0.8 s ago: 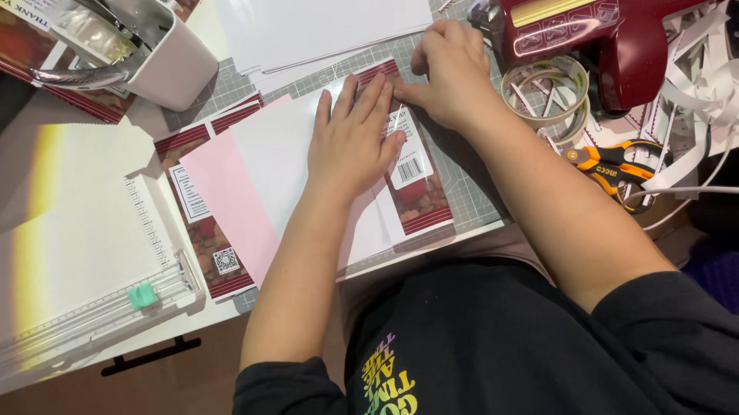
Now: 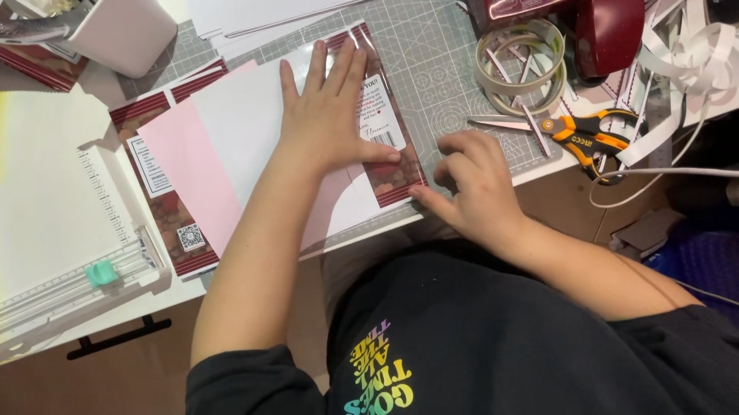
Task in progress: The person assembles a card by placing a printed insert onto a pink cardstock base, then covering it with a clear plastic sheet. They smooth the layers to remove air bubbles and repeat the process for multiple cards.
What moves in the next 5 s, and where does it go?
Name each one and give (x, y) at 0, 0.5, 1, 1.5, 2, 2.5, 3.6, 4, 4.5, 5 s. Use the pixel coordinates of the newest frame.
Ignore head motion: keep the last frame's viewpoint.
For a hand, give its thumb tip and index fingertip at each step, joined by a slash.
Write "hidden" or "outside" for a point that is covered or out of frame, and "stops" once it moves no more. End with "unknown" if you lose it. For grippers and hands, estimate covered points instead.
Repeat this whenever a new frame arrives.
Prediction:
left hand: (399, 160)/(359, 50) (418, 158)/(359, 48) (420, 160)/(358, 48) (417, 161)/(359, 46) (418, 161)/(359, 46) (420, 158)/(357, 47) (420, 168)/(359, 48) stops
right hand: (413, 188)/(444, 179) (417, 182)/(449, 181) (419, 182)/(449, 180) (422, 183)/(450, 177) (426, 180)/(452, 177) (428, 178)/(451, 177) (421, 170)/(444, 164) (425, 184)/(449, 170) (404, 119)/(426, 116) (400, 110)/(421, 99)

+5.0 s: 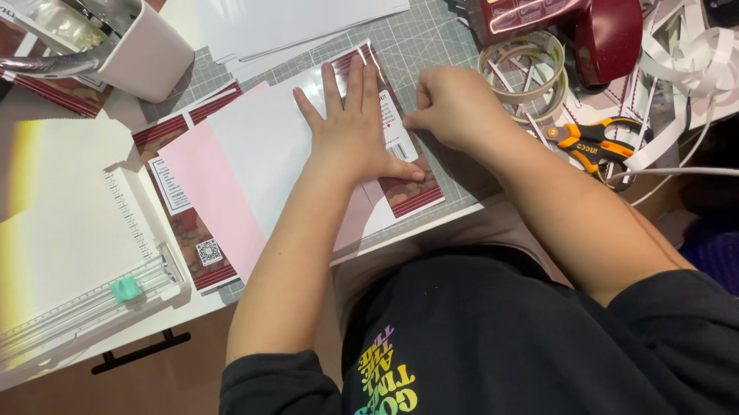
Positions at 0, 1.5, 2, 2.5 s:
glossy white sheet with folded maroon printed flap: (327, 149) (322, 157) (319, 160) (318, 164)
left hand: (425, 177)/(365, 66) (353, 105)/(354, 57) (296, 124)/(287, 93) (238, 214)/(225, 190)
right hand: (408, 124)/(429, 113) (439, 158)/(433, 158) (386, 212)/(370, 169) (383, 212)/(371, 167)

